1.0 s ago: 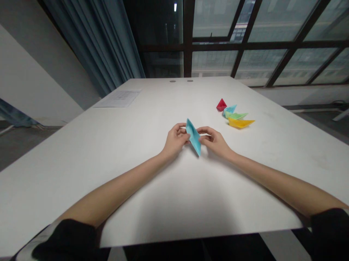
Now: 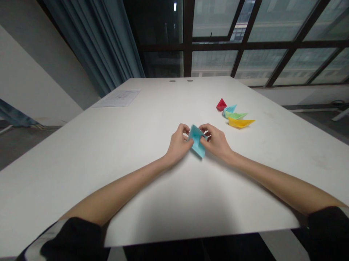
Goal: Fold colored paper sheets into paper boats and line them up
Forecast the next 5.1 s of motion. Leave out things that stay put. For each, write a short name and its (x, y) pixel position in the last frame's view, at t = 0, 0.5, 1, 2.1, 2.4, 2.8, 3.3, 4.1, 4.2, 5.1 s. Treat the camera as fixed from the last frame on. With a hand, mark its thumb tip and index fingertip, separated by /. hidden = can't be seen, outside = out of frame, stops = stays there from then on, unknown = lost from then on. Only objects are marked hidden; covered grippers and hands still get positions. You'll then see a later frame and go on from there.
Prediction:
light blue folded paper: (197, 141) (197, 134) (196, 143) (187, 140) (190, 142) (190, 143) (195, 139) stops
left hand: (191, 141)/(190, 132) (189, 134)/(192, 131) (194, 141)/(192, 130) (188, 139)/(191, 138) (191, 139)/(193, 137) (189, 138)/(193, 135) (193, 141)/(195, 135) (195, 142)/(197, 138) (194, 142)/(196, 138) (188, 137)/(189, 132)
right hand: (203, 139)/(198, 131) (204, 133)/(200, 131) (201, 142)/(201, 132) (193, 146)/(191, 133) (194, 147)/(192, 133) (200, 144)/(194, 135) (203, 137)/(202, 128) (197, 143)/(191, 140) (196, 144)/(192, 143) (204, 137)/(201, 131)

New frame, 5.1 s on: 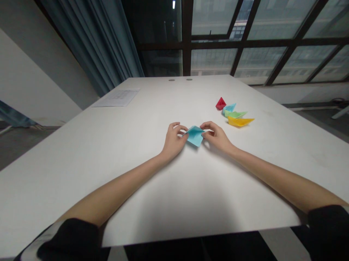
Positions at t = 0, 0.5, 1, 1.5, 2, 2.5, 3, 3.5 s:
light blue folded paper: (195, 136) (194, 141) (196, 142) (195, 143) stops
left hand: (187, 135)/(188, 131) (192, 143)/(195, 141) (193, 145)/(195, 142) (192, 145)/(196, 137) (194, 157)/(194, 144) (190, 141)/(193, 136) (188, 143)/(194, 144) (183, 148)/(192, 143)
right hand: (204, 135)/(200, 129) (201, 140)/(197, 138) (200, 142)/(195, 138) (198, 146)/(196, 140) (201, 150)/(198, 143) (200, 138)/(199, 140) (198, 143)/(196, 141) (204, 142)/(201, 143)

